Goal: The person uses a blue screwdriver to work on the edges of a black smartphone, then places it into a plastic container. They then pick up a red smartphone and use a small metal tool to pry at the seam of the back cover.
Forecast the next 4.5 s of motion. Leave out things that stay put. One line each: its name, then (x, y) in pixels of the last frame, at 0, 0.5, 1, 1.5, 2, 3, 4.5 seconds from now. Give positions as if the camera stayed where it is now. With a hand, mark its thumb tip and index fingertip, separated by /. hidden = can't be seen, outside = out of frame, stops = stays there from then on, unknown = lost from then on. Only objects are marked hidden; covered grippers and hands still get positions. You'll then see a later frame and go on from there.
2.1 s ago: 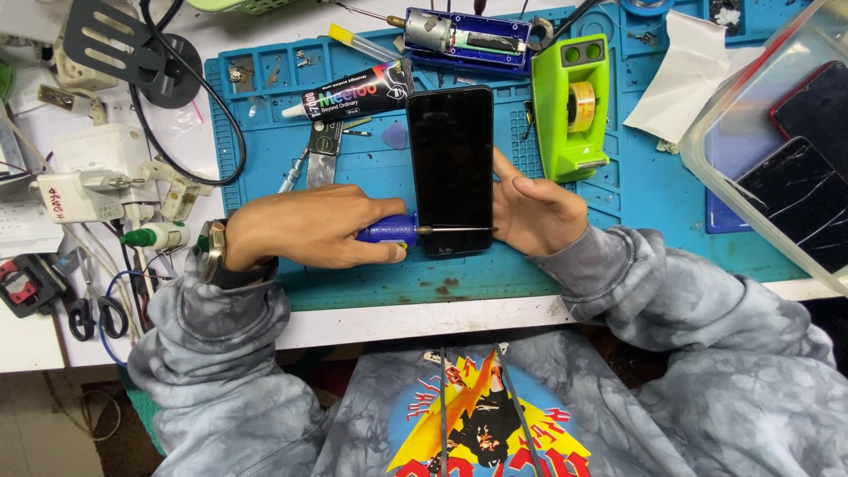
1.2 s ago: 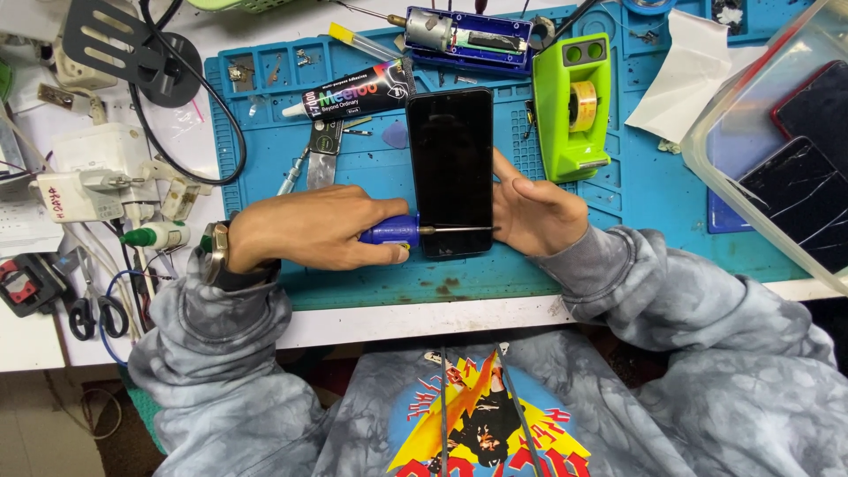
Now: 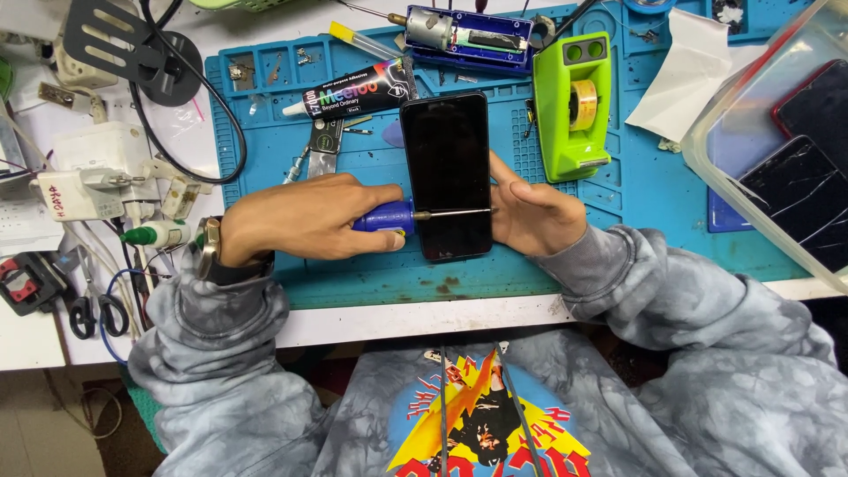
black smartphone: (447, 178) (446, 180) (449, 175) (455, 166) (463, 162) (471, 154) (484, 143)
blue electric screwdriver: (383, 219) (382, 218) (388, 228) (391, 241) (371, 239) (374, 302) (369, 300)
left hand: (396, 243)/(405, 217) (393, 242)/(402, 218) (396, 249)/(407, 223) (399, 263)/(408, 236) (384, 265)/(391, 238) (390, 321)/(387, 299) (382, 321)/(383, 300)
right hand: (521, 192)/(460, 141) (519, 193)/(459, 142) (520, 191)/(462, 142) (520, 184)/(469, 132) (490, 218)/(475, 125) (474, 216)/(487, 127) (481, 208)/(502, 126)

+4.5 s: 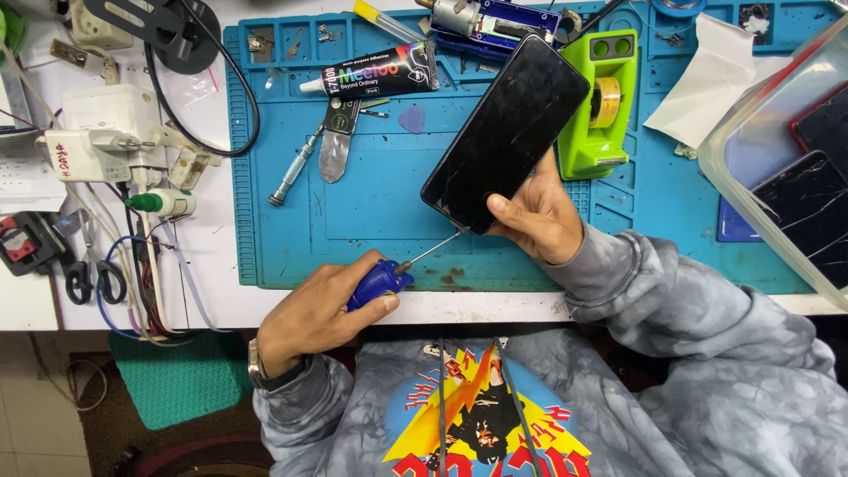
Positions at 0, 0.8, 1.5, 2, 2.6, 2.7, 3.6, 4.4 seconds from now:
left hand: (388, 305)/(389, 286) (392, 305)/(392, 283) (397, 307)/(394, 287) (384, 302)/(381, 283) (377, 299)/(375, 285) stops
right hand: (496, 199)/(524, 118) (496, 197)/(521, 119) (493, 201)/(522, 116) (494, 202)/(516, 120) (492, 204)/(509, 125) (491, 205)/(508, 125) (492, 205)/(532, 114) (490, 209)/(527, 117)

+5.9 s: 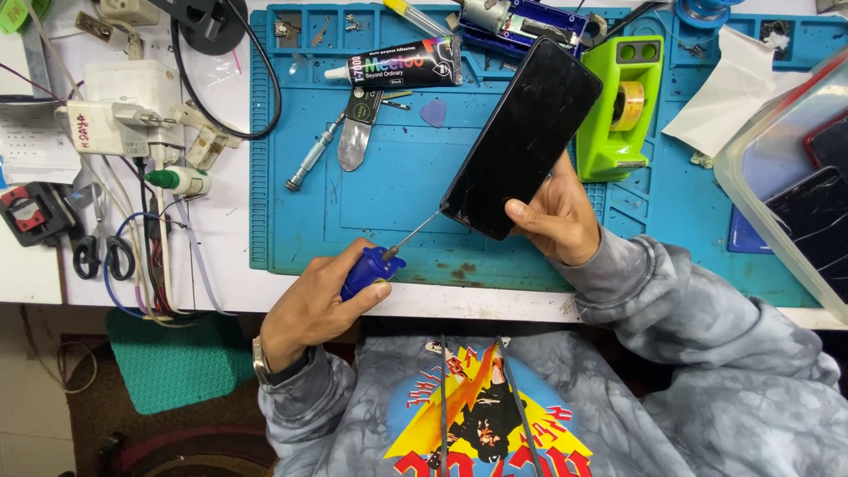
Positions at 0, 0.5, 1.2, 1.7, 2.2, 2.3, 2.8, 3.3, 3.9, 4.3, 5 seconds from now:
black smartphone: (522, 138) (521, 140) (520, 140) (515, 146) (510, 154) (507, 157) (506, 155) (504, 158) (493, 168) (488, 174) (481, 185)
left hand: (382, 285)/(381, 273) (388, 289)/(385, 277) (387, 293)/(386, 277) (390, 292)/(388, 276) (390, 289)/(389, 274) (391, 291)/(389, 274) (396, 297)/(395, 277) (397, 298)/(395, 279) (393, 293)/(390, 274) (392, 291)/(388, 274) (382, 286)/(381, 268)
right hand: (516, 198)/(534, 119) (526, 182)/(533, 121) (527, 181)/(530, 121) (519, 186)/(527, 122) (520, 191)/(522, 129) (521, 194)/(521, 133) (524, 183)/(521, 126) (526, 185)/(522, 125) (521, 192)/(515, 135) (514, 194)/(506, 133) (508, 202)/(496, 144)

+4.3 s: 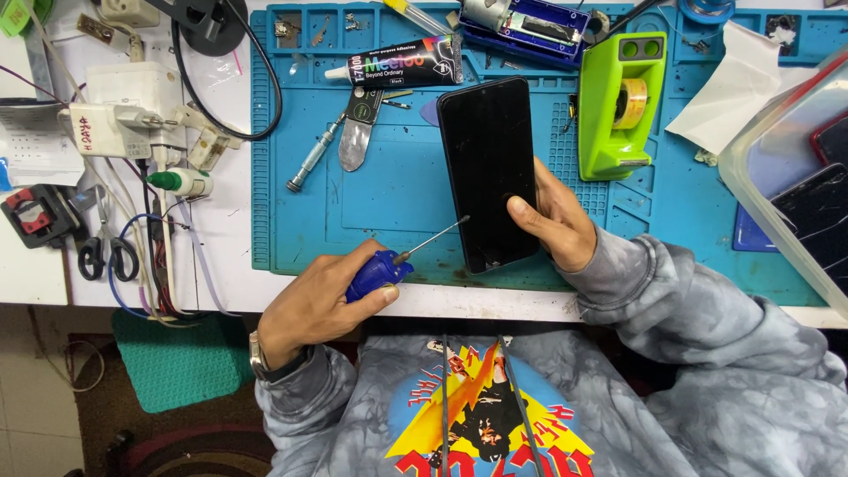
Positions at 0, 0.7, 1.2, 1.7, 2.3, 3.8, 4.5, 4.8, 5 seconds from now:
black smartphone: (489, 174) (482, 184) (475, 198) (473, 208) (472, 211) (478, 190) (486, 186) stops
blue electric screwdriver: (376, 273) (368, 270) (355, 266) (340, 262) (329, 252) (255, 210) stops
left hand: (393, 291)/(390, 274) (383, 286)/(383, 268) (373, 283)/(370, 266) (360, 278)/(357, 258) (350, 263)/(346, 245) (511, 320)/(538, 227) (517, 307)/(538, 258) (502, 411)/(482, 368) (487, 232)/(492, 209)
right hand: (515, 193)/(507, 132) (509, 202)/(497, 143) (503, 214)/(480, 161) (499, 221)/(472, 173) (496, 218)/(465, 178) (541, 237)/(511, 168) (549, 176)/(491, 146) (563, 163)/(489, 131) (531, 209)/(506, 137)

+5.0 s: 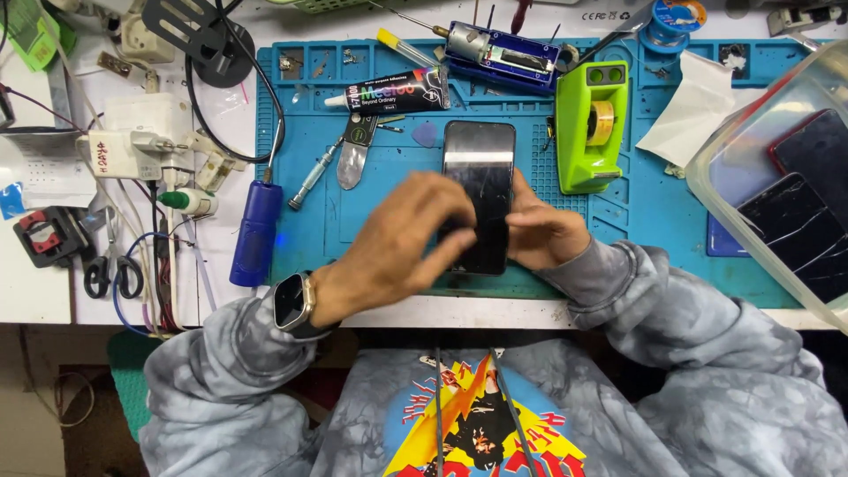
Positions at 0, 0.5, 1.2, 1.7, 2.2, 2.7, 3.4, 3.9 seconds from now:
black smartphone: (477, 197) (476, 196) (456, 173) (487, 176) (518, 167) (553, 165) (657, 170) (761, 173)
left hand: (471, 237)/(475, 217) (451, 210)/(456, 195) (428, 184)/(433, 175) (465, 183)/(460, 174) (484, 178)/(486, 166) (513, 184)/(520, 172) (592, 198)/(604, 176) (685, 215)/(692, 173)
right hand: (513, 219)/(488, 155) (488, 225)/(482, 162) (491, 223)/(509, 250) (576, 205)/(633, 161) (570, 180)/(615, 174) (568, 202)/(562, 192) (647, 218)/(635, 187) (737, 230)/(723, 192)

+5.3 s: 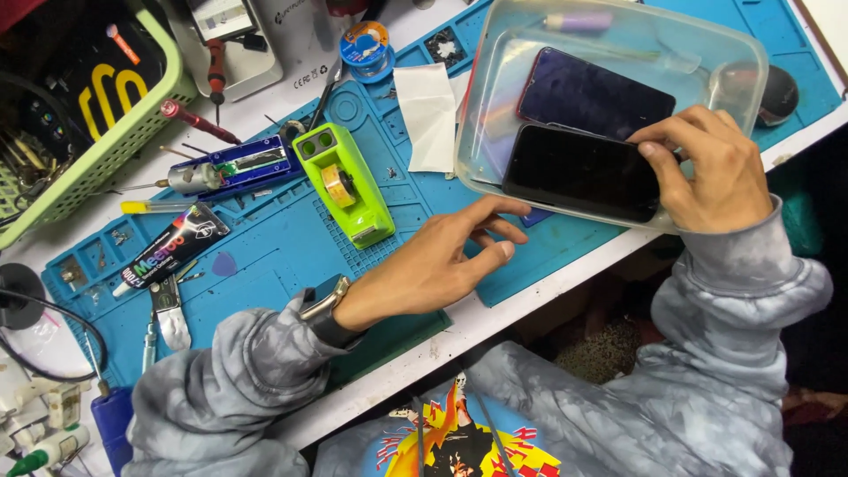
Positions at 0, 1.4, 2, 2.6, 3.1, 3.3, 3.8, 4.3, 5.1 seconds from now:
red smartphone: (596, 97) (630, 73) (426, 180) (290, 268) (279, 287) (318, 296) (287, 324) (293, 309) (298, 306)
left hand: (508, 247)/(530, 214) (484, 256)/(503, 223) (351, 281)/(370, 229) (211, 315)/(235, 308) (217, 345)/(236, 312) (251, 350)/(233, 311) (195, 323)/(203, 299) (200, 314)/(200, 289) (158, 333)/(138, 330)
right hand: (647, 143)/(636, 141) (664, 80)/(690, 59) (485, 201)/(475, 182) (323, 304)/(295, 275) (289, 352)/(253, 258) (299, 307)/(281, 288) (266, 342)/(256, 312) (301, 318)/(281, 263) (320, 375)/(313, 336)

